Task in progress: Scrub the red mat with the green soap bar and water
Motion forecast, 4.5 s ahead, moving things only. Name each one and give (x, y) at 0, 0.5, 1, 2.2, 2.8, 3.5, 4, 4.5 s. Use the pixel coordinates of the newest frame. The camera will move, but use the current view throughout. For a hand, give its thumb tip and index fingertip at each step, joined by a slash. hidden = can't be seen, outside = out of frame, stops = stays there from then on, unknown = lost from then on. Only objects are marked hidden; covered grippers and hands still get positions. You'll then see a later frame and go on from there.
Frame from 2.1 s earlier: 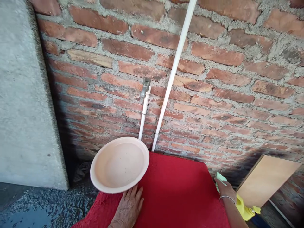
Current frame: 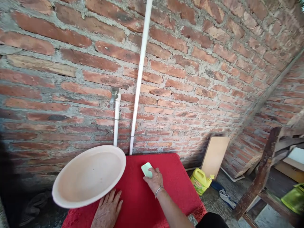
light green soap bar: (148, 170) (201, 179) (129, 198) (127, 214) (208, 200) (136, 207) (205, 194) (126, 202)
right hand: (145, 178)/(147, 171) (198, 183)/(201, 180) (118, 221)/(128, 199) outside/(126, 214) (206, 206)/(209, 201) (132, 226)/(136, 208) (203, 199)/(207, 196) (122, 220)/(126, 203)

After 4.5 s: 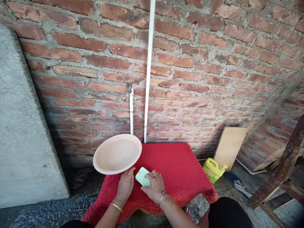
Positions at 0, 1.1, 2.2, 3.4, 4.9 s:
light green soap bar: (144, 177) (146, 172) (164, 167) hidden (191, 166)
right hand: (142, 189)/(144, 178) (144, 182)/(146, 173) (163, 174)/(164, 168) unknown

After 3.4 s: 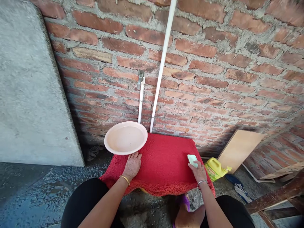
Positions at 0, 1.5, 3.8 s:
light green soap bar: hidden (193, 162) (188, 157)

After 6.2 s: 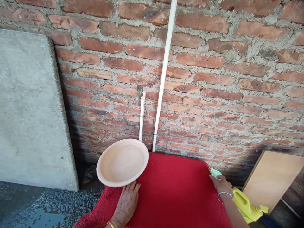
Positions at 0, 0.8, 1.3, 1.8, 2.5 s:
light green soap bar: (216, 174) (203, 179) (191, 186) (225, 202) (229, 208)
right hand: (211, 172)/(215, 176) (201, 183)/(203, 181) (188, 192)/(190, 189) (218, 202)/(221, 203) (224, 209)/(228, 211)

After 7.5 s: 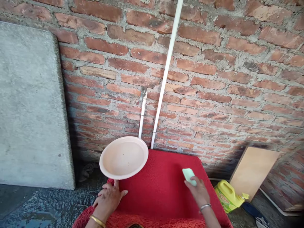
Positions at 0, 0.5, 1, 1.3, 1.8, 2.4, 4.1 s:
light green soap bar: (190, 177) (168, 167) (161, 163) (157, 161) (175, 160) (179, 159) (167, 159)
right hand: (188, 181)/(190, 181) (166, 174)/(168, 171) unknown

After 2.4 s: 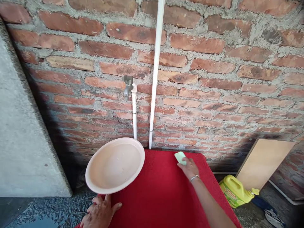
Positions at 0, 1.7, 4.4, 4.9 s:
light green soap bar: (181, 158) (168, 160) (230, 208) (144, 220)
left hand: (118, 201)/(105, 200) (117, 199)/(106, 195) (119, 196)/(107, 188) (118, 197)/(107, 189)
right hand: (179, 164)/(182, 162) (166, 165)/(168, 164) (224, 212)/(228, 213) outside/(146, 225)

